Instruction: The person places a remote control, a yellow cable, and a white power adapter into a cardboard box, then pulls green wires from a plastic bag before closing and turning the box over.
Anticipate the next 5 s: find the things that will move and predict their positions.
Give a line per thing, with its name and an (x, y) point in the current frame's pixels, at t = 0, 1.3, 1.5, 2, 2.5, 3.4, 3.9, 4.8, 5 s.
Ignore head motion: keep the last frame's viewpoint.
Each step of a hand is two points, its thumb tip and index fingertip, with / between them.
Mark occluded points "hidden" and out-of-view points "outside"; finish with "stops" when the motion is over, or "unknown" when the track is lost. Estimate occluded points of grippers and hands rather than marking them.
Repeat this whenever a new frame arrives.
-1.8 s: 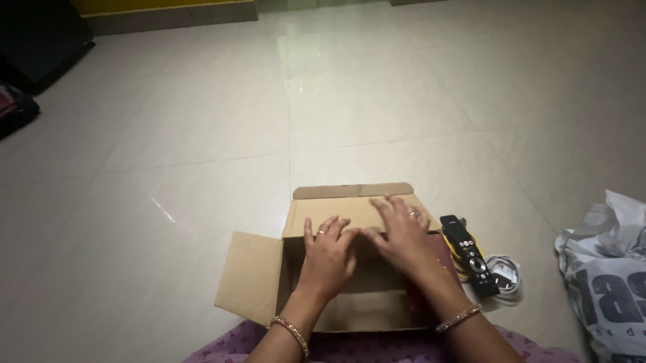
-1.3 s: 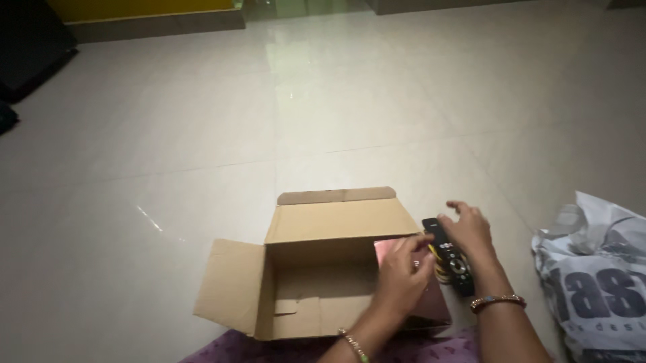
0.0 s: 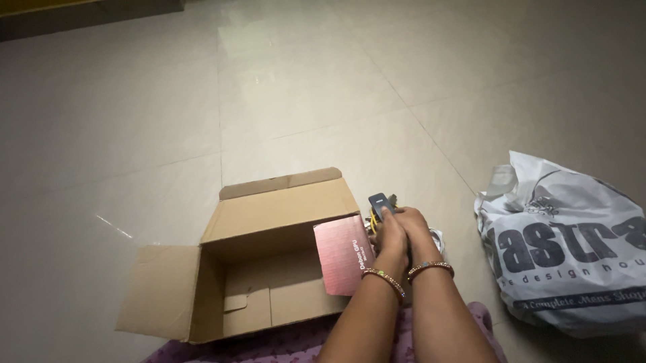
black remote control: (385, 217) (257, 253) (256, 270) (250, 276) (250, 269) (245, 269) (255, 261) stops
left hand: (382, 209)/(384, 225) (223, 246)/(228, 247) (224, 270)/(218, 262) (254, 310)/(259, 306) (276, 308)/(276, 295) (270, 296)/(272, 290) (296, 267)/(304, 258) (350, 221)/(346, 203) (371, 229)/(359, 208)
right hand: (387, 218)/(390, 220) (260, 278)/(250, 243) (262, 288)/(252, 258) (260, 281)/(255, 267) (258, 283)/(255, 261) (250, 265)/(250, 256) (293, 250)/(312, 198) (344, 209)/(349, 198) (376, 208)/(374, 196)

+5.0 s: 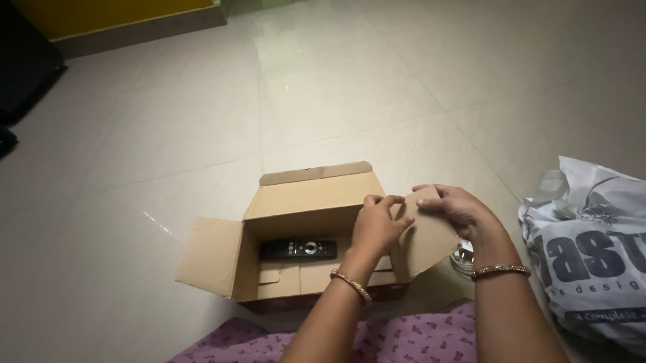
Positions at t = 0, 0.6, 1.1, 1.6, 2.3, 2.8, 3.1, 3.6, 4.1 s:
coiled yellow cable: (434, 231) (434, 231) (434, 231) (434, 231) (434, 231) (433, 214) (441, 212) (454, 206) (493, 171)
left hand: (413, 220)/(401, 200) (421, 231)/(390, 197) (415, 230)/(382, 199) (409, 216)/(375, 195) (454, 187)/(436, 176) (440, 209)/(418, 214) (441, 211)/(416, 220) (448, 210)/(437, 208) (485, 184)/(471, 173)
right hand: (418, 201)/(414, 191) (407, 221)/(402, 219) (392, 202)/(381, 209) (387, 207)/(387, 210) (449, 197)/(446, 196) (440, 220)/(439, 224) (443, 223)/(446, 229) (460, 214)/(460, 218) (488, 186)/(493, 179)

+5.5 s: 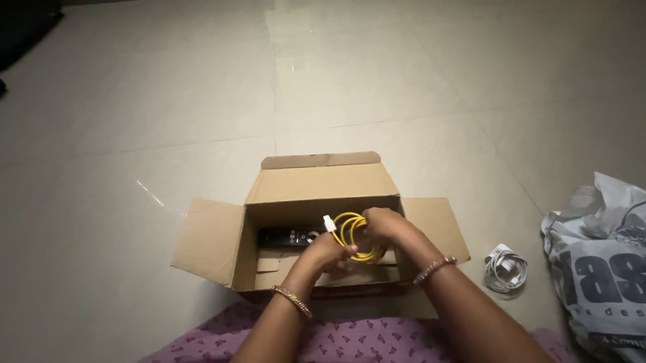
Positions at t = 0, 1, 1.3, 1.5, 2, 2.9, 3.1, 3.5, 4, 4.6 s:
coiled yellow cable: (355, 236) (344, 207) (339, 171) (329, 151) (341, 163) (346, 172) (340, 162) (337, 161) (355, 174) (367, 184)
left hand: (355, 249)/(351, 250) (373, 214)/(359, 212) (361, 184)/(364, 184) (348, 173)/(356, 169) (373, 194)/(372, 189) (344, 172)/(358, 195) (316, 159)/(327, 189) (299, 173)/(326, 191) (362, 192)/(361, 174) (367, 189)/(379, 195)
right hand: (365, 234)/(368, 230) (380, 206)/(371, 193) (384, 163)/(393, 140) (407, 158)/(391, 141) (388, 164)/(380, 148) (386, 181)/(375, 168) (401, 161)/(377, 163) (379, 162)/(368, 153) (378, 190)/(371, 173) (376, 202)/(367, 176)

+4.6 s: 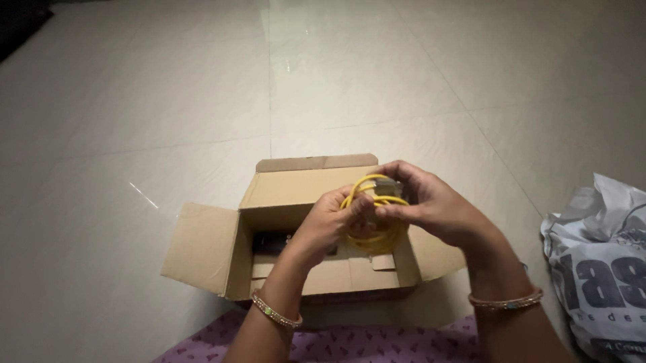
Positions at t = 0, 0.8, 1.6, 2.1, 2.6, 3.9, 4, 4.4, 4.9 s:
coiled yellow cable: (376, 213) (355, 203) (360, 196) (360, 212) (357, 241) (364, 240) stops
left hand: (367, 194)/(379, 200) (341, 183)/(344, 173) (344, 191)/(340, 180) (352, 206)/(341, 192) (348, 242)/(339, 248) (338, 232)/(338, 231) (343, 238)/(337, 233) (481, 212)/(484, 207) (509, 273)/(480, 249)
right hand: (376, 208)/(367, 181) (362, 181)/(360, 178) (362, 187)/(371, 161) (371, 214)/(370, 189) (370, 239)/(373, 222) (381, 225)/(374, 219) (391, 215)/(379, 205) (545, 223)/(530, 208) (501, 254)/(498, 243)

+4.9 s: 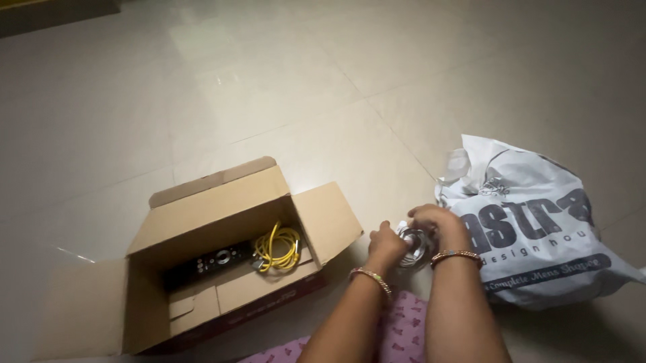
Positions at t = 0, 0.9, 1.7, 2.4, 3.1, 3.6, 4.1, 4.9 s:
white power adapter with coiled cord: (413, 245) (406, 185) (217, 220) (235, 226) (239, 234) (221, 214) (227, 216) (234, 222)
left hand: (411, 244)/(387, 227) (398, 185)/(390, 173) (197, 217)/(212, 212) (227, 221)/(241, 222) (235, 228)/(239, 218) (202, 210)/(214, 207) (229, 225)/(226, 213) (198, 212)/(232, 206)
right hand: (412, 225)/(410, 215) (415, 179)/(407, 176) (230, 194)/(219, 200) (227, 214)/(233, 207) (240, 237)/(244, 217) (228, 223)/(234, 199) (238, 213)/(234, 193) (243, 203)/(242, 199)

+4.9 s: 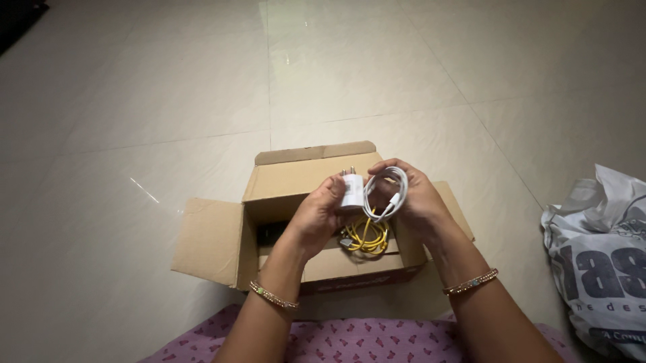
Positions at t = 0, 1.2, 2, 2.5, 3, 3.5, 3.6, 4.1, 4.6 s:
white power adapter with coiled cord: (369, 193) (349, 181) (329, 231) (327, 248) (325, 248) (325, 247) (326, 246) (331, 243) (356, 205)
left hand: (337, 175)/(360, 177) (338, 179)/(341, 174) (322, 220)/(318, 222) (317, 249)/(312, 250) (316, 248)/(317, 257) (315, 251)/(319, 258) (314, 251)/(319, 257) (322, 238)/(318, 247) (328, 196)/(337, 207)
right hand: (376, 177)/(373, 172) (344, 208)/(356, 165) (333, 245)/(335, 217) (333, 261)/(333, 230) (339, 253)/(338, 243) (337, 257)/(327, 237) (336, 263)/(327, 239) (334, 243)/(341, 236) (370, 183)/(360, 182)

